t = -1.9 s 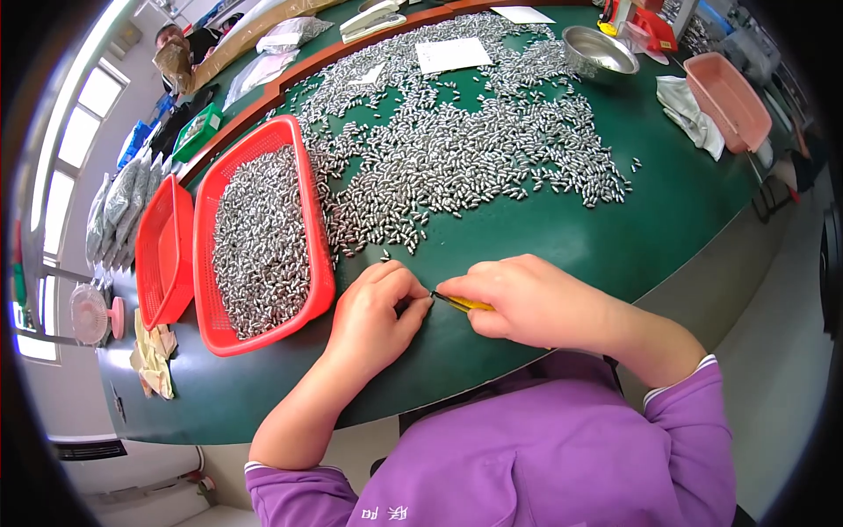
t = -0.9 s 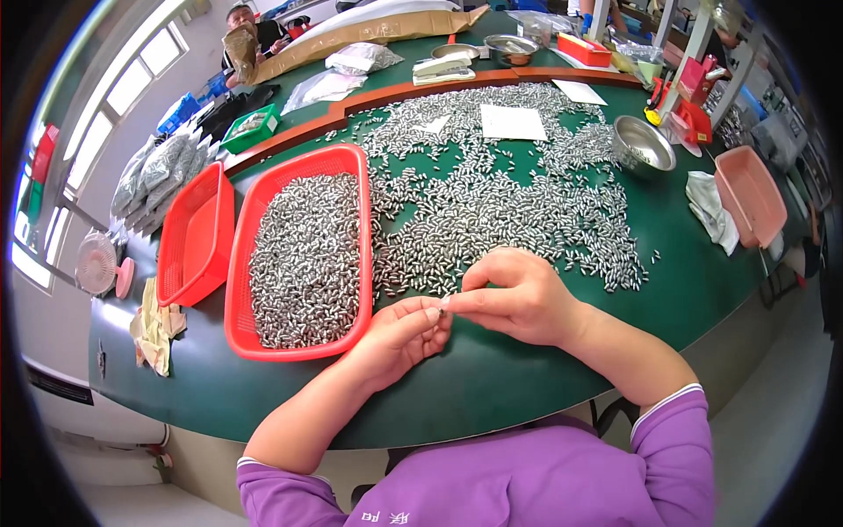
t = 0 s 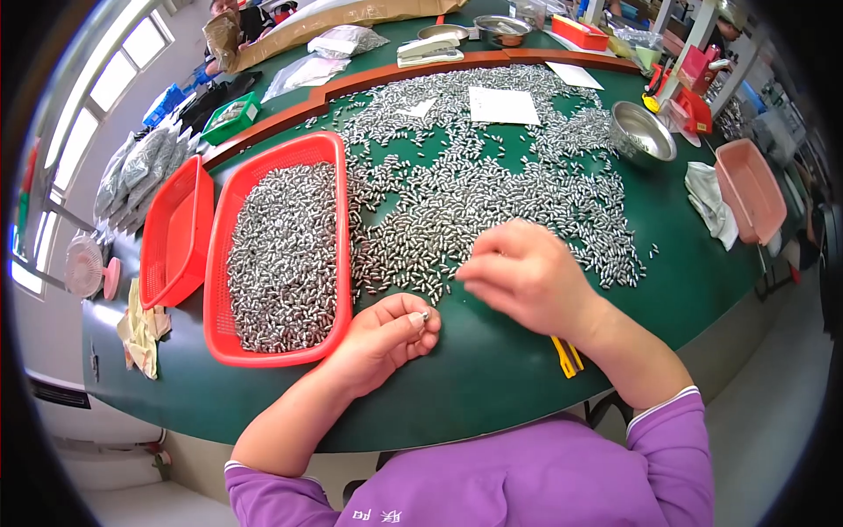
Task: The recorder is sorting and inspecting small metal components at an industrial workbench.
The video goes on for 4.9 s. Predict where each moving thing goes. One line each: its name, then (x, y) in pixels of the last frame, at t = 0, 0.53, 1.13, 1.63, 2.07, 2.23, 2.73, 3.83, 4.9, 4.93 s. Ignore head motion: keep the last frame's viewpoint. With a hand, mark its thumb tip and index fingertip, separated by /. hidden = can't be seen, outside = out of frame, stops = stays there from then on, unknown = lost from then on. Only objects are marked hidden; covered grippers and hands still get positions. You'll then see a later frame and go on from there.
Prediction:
small bunch of silver metal pellets: (427, 316) (431, 322) (425, 320) (441, 325) (436, 326) (433, 318) (426, 324) (441, 332) (428, 322) (429, 322)
left hand: (418, 318)/(425, 315) (428, 329)/(430, 303) (417, 318)/(423, 308) (431, 332)/(440, 326) (430, 326)/(438, 325) (424, 321)/(436, 323) (423, 323)/(431, 311) (435, 331)/(440, 332) (423, 324)/(432, 322) (423, 324)/(432, 322)
right hand: (477, 285)/(473, 273) (490, 283)/(493, 275) (483, 282)/(486, 275) (453, 324)/(446, 315) (456, 315)/(448, 303) (455, 326)/(445, 315) (484, 274)/(483, 266) (450, 337)/(442, 325) (477, 277)/(471, 267) (482, 266)/(479, 255)

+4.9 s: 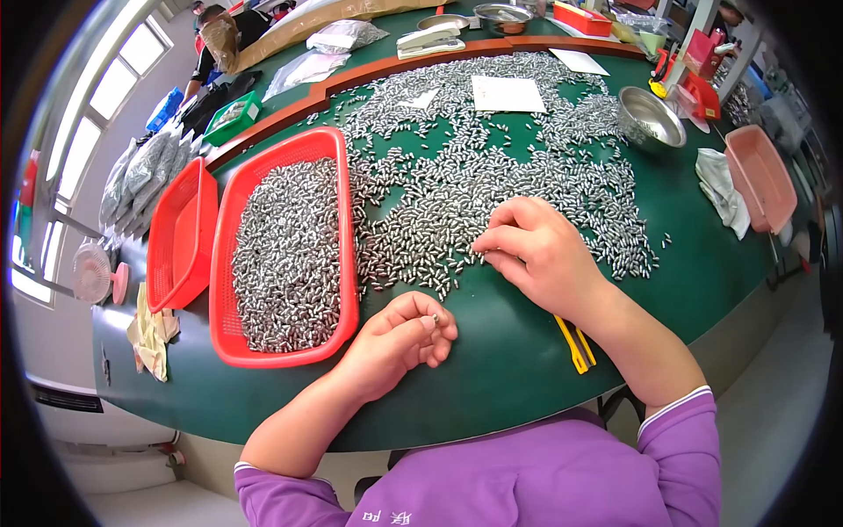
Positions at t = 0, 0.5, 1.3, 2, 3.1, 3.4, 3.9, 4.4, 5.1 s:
left hand: (431, 320)/(440, 318) (430, 316)/(442, 314) (447, 332)/(444, 327) (432, 319)/(443, 315) (430, 319)/(438, 313) (439, 319)/(447, 321) (439, 320)/(447, 321) (433, 314)/(443, 316) (430, 320)/(436, 306)
right hand: (491, 259)/(487, 248) (487, 275)/(485, 266) (458, 334)/(452, 323) (460, 314)/(454, 301) (469, 284)/(471, 275) (457, 322)/(451, 311) (457, 323)/(449, 313) (464, 316)/(445, 307) (472, 292)/(470, 285)

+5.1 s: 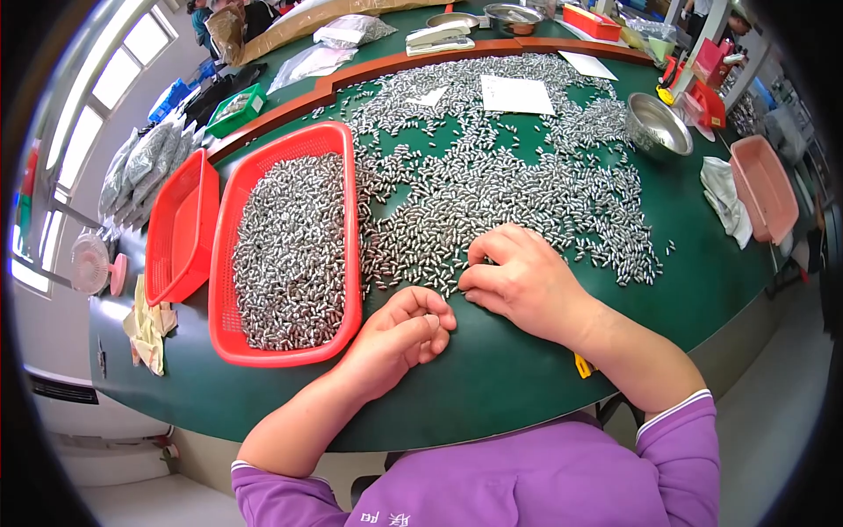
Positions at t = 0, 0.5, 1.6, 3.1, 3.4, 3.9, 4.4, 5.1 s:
left hand: (434, 322)/(440, 308) (441, 319)/(445, 315) (438, 317)/(451, 321) (432, 315)/(460, 287) (425, 320)/(455, 282) stops
right hand: (476, 293)/(475, 286) (462, 322)/(459, 311) (483, 268)/(472, 250) (477, 293)/(478, 283) (468, 316)/(459, 306) (477, 320)/(482, 308) (471, 330)/(473, 319) (475, 321)/(473, 311)

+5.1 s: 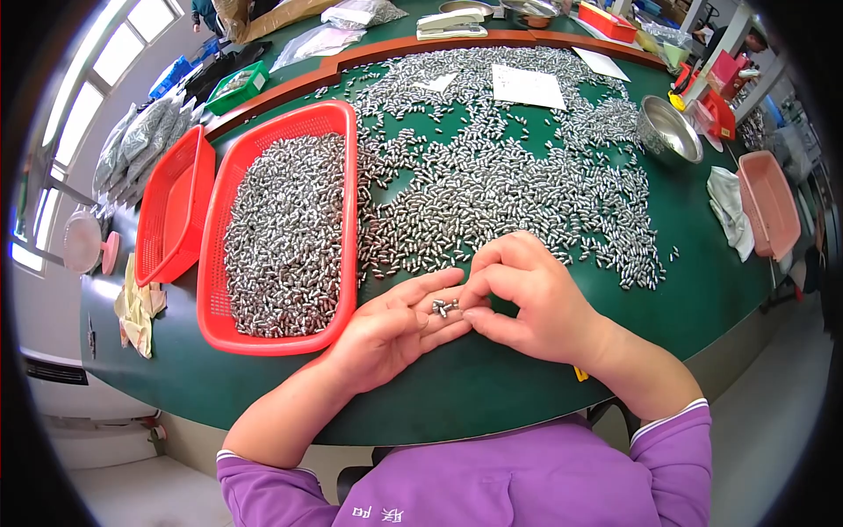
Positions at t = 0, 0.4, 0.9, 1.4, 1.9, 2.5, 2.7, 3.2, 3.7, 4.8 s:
right hand: (475, 316)/(474, 306) (475, 299)/(476, 276) (472, 311)/(473, 280) (468, 320)/(468, 305) (489, 310)/(499, 297) (476, 312)/(472, 296) (475, 309)/(470, 292) (473, 318)/(449, 305) (471, 319)/(451, 309) (466, 322)/(457, 311)

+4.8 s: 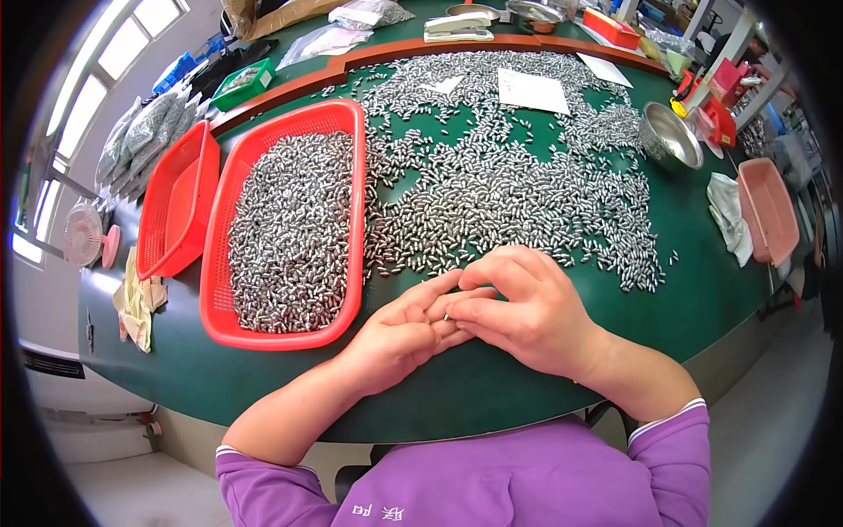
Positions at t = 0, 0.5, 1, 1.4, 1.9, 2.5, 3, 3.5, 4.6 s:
left hand: (439, 335)/(469, 269) (452, 325)/(472, 276) (449, 320)/(471, 273) (455, 321)/(468, 274) stops

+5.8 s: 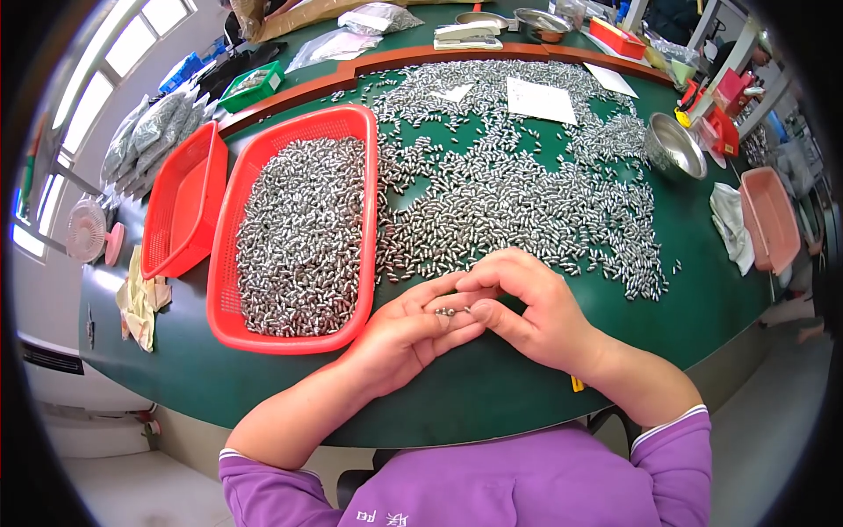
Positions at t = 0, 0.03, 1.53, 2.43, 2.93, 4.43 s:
right hand: (471, 313)/(467, 287) (474, 311)/(470, 284) (475, 318)/(464, 304) (474, 316)/(482, 307) (471, 313)/(471, 303) (471, 324)/(477, 309)

